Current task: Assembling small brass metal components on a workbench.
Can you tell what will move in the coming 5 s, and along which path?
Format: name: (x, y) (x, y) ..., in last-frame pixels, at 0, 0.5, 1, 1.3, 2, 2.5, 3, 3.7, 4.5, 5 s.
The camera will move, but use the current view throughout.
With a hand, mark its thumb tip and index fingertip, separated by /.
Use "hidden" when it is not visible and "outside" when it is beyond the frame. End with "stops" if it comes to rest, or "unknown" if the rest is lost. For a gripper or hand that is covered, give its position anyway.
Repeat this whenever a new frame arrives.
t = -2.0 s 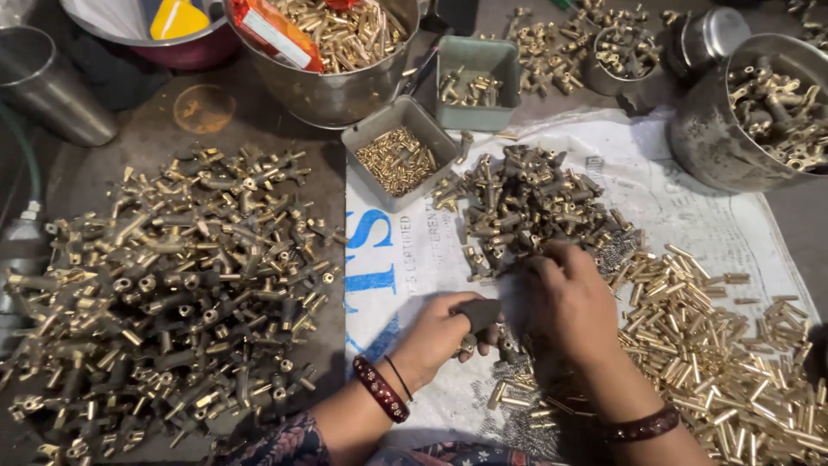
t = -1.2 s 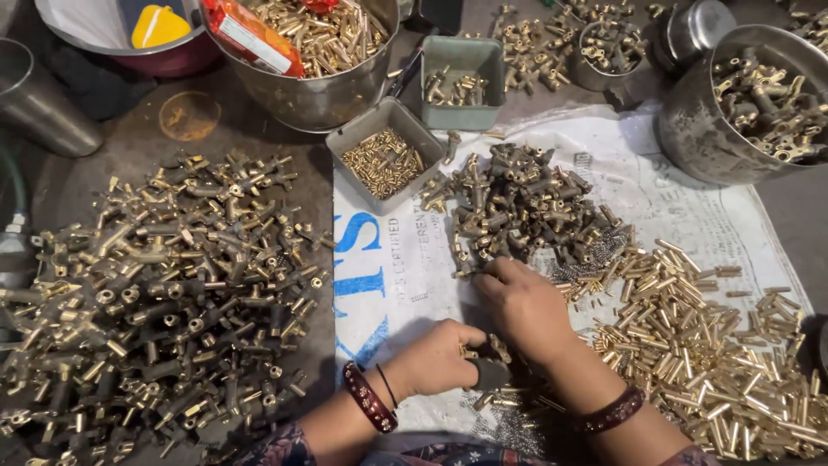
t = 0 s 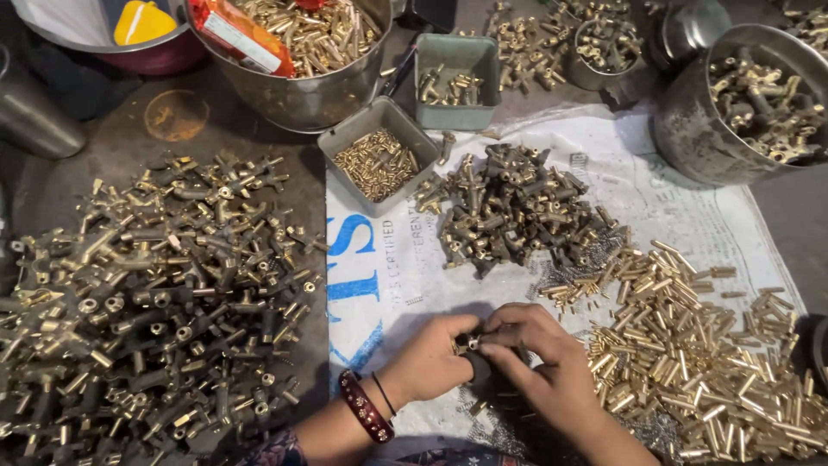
bunch of brass valve bodies: (471, 343) (473, 338) (474, 344) (469, 343) (462, 355) (459, 343) (457, 346) (477, 328) (481, 343) (487, 356)
left hand: (483, 359)/(487, 348) (489, 355)/(496, 349) (490, 360)/(496, 348) (479, 359)/(488, 351) (475, 322)/(487, 347) (469, 301)/(480, 335) (465, 305)/(481, 330) (495, 350)/(500, 326) (492, 362)/(496, 339) (505, 375)/(509, 370)
right hand: (490, 354)/(490, 342) (554, 308)/(556, 286) (508, 332)/(500, 318) (498, 342)/(496, 324) (556, 318)/(549, 296) (519, 325)/(515, 307) (494, 338)/(499, 327) (545, 294)/(547, 283) (535, 323)/(529, 318) (584, 299)/(593, 284)

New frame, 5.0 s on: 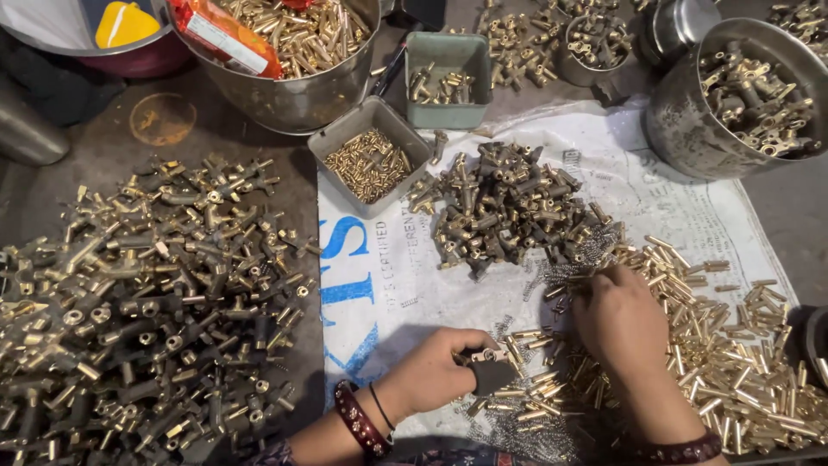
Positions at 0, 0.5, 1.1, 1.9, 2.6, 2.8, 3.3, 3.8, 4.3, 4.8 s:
bunch of brass valve bodies: (483, 356) (487, 361) (462, 362) (452, 357) (196, 269) hidden hidden hidden hidden hidden
bunch of brass valve bodies: hidden hidden hidden hidden hidden hidden (441, 241) (475, 314) (503, 350) (479, 338)
left hand: (501, 375)/(505, 370) (503, 378)/(505, 370) (484, 340)/(497, 346) (454, 320)/(473, 324) (223, 270)/(218, 228) (155, 277)/(121, 237) (439, 267)/(452, 254) (468, 342)/(475, 314) (514, 374)/(515, 348) (485, 359)/(504, 339)
right hand: (578, 296)/(587, 280) (525, 343)/(519, 331) (564, 324)/(558, 306) (487, 349)/(489, 332) (427, 321)/(417, 296) (442, 341)/(429, 322) (565, 337)/(560, 316) (560, 333)/(554, 314) (587, 308)/(592, 288) (652, 295)/(663, 287)

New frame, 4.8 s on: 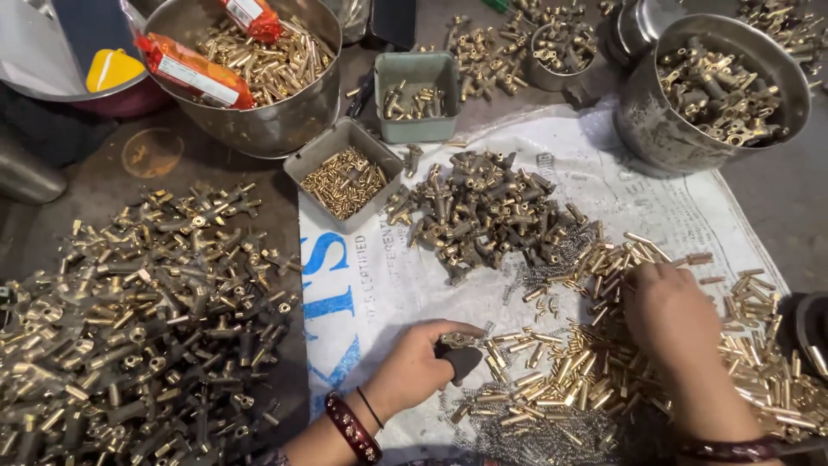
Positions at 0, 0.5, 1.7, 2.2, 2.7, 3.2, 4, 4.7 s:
bunch of brass valve bodies: (458, 340) (467, 342) (471, 345) (455, 358) (451, 346) (453, 351) (464, 342) (460, 329)
left hand: (464, 361)/(482, 340) (471, 361)/(485, 347) (477, 368)/(485, 359) (464, 332)/(476, 358) (456, 307)/(465, 346) (455, 315)/(466, 343) (466, 355)/(489, 347) (472, 353)/(484, 333)
right hand: (631, 289)/(643, 280) (512, 326)/(500, 310) (493, 338)/(486, 325) (576, 331)/(573, 312) (533, 326)/(536, 319) (471, 342)/(477, 328) (560, 272)/(569, 259) (513, 274)/(516, 256)

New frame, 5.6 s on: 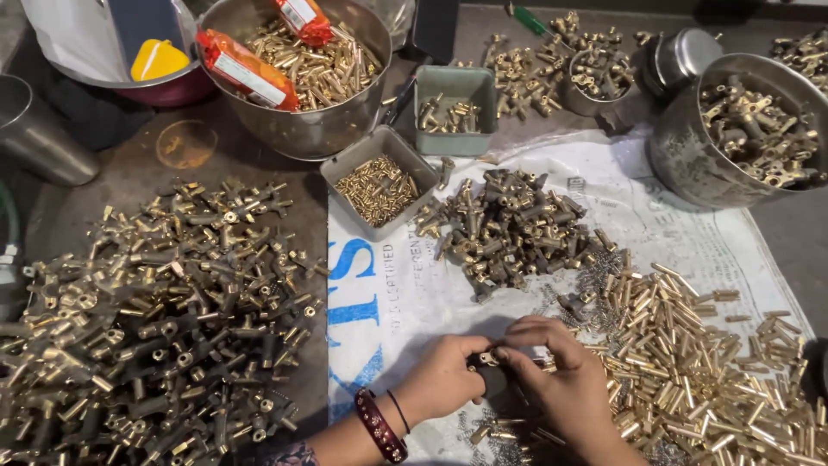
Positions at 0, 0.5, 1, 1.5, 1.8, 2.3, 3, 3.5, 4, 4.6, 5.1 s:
bunch of brass valve bodies: (485, 359) (485, 353) (486, 357) (498, 370) (516, 406) (515, 399) (518, 423) (493, 394) (488, 398) (497, 377) (479, 345)
small brass pin: hidden hidden hidden (524, 367) (532, 402) (534, 392) hidden hidden hidden hidden hidden
left hand: (486, 377)/(502, 364) (490, 376)/(507, 362) (505, 370)/(506, 357) (505, 391)/(515, 373) (535, 436)/(528, 418) (520, 429)/(532, 416) (539, 402)/(552, 413) (497, 338)/(510, 386) (496, 356)/(509, 378) (506, 367)/(518, 374) (498, 362)/(504, 345)
right hand: (502, 358)/(506, 345) (537, 313)/(540, 305) (602, 226)/(610, 222) (542, 378)/(531, 362) (551, 402)/(534, 389) (552, 404)/(531, 385) (590, 378)/(597, 346) (571, 360)/(574, 343) (522, 399)/(519, 380) (592, 306)/(594, 298) (547, 335)/(541, 312)

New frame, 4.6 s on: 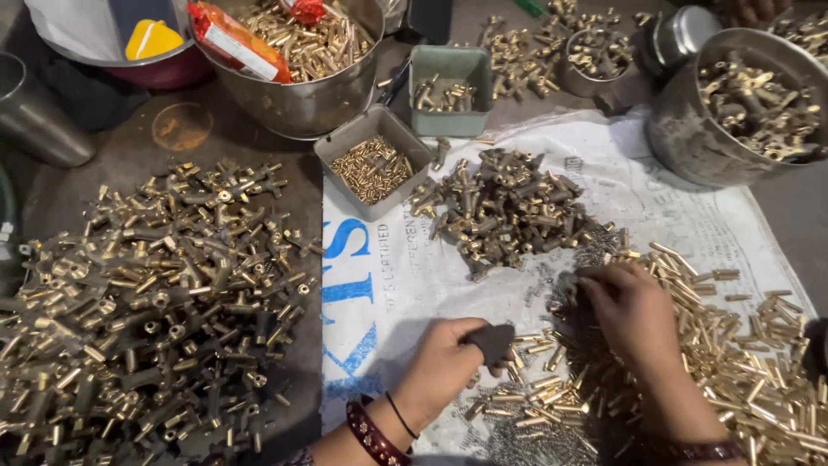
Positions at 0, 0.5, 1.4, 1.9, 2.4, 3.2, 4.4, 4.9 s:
bunch of brass valve bodies: (489, 355) (472, 324) (495, 343) (482, 331) (480, 337) (502, 372) (478, 371) (488, 361)
left hand: (498, 345)/(510, 351) (491, 340)/(497, 324) (492, 362)/(506, 335) (493, 352)/(510, 325) (504, 349)/(508, 340) (517, 366)/(523, 372) (485, 327)/(497, 349) (496, 353)/(513, 354)
right hand: (586, 286)/(589, 278) (540, 314)/(535, 292) (547, 356)/(533, 336) (572, 324)/(569, 305) (540, 340)/(543, 321) (545, 368)/(541, 348) (509, 369)/(510, 352) (589, 240)/(596, 221)

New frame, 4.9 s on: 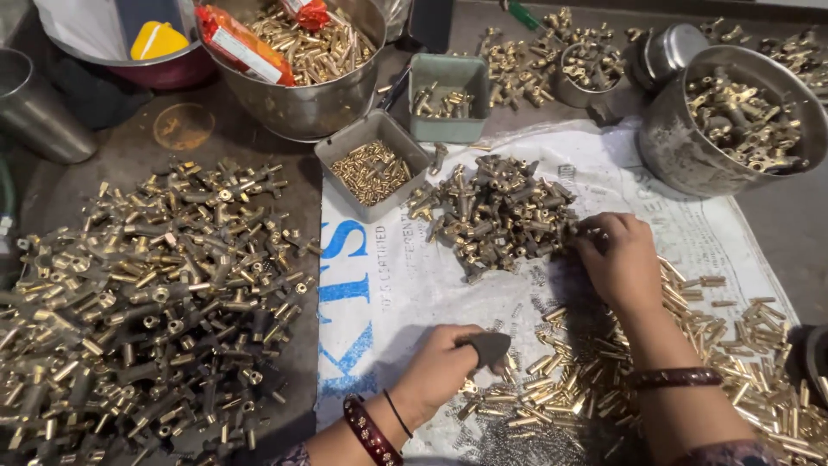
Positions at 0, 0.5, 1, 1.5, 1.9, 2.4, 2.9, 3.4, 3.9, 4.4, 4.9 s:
bunch of brass valve bodies: (481, 360) (469, 330) (479, 348) (477, 330) (488, 347) (491, 370) (468, 356) (465, 356) (467, 365) (493, 407) (489, 392)
left hand: (489, 353)/(506, 354) (495, 340)/(491, 322) (489, 360)/(498, 331) (495, 349)/(501, 329) (495, 365)/(499, 343) (516, 386)/(520, 366) (481, 323)/(494, 330) (469, 309)/(491, 338) (468, 323)/(480, 326) (508, 354)/(538, 384) (504, 369)/(517, 371)
right hand: (581, 244)/(587, 226) (530, 311)/(527, 285) (516, 336)/(514, 320) (552, 360)/(540, 341) (557, 355)/(556, 334) (530, 362)/(523, 349) (553, 344)/(544, 325) (520, 345)/(515, 324) (508, 364)/(501, 339) (520, 382)/(518, 383) (517, 373)/(515, 359)

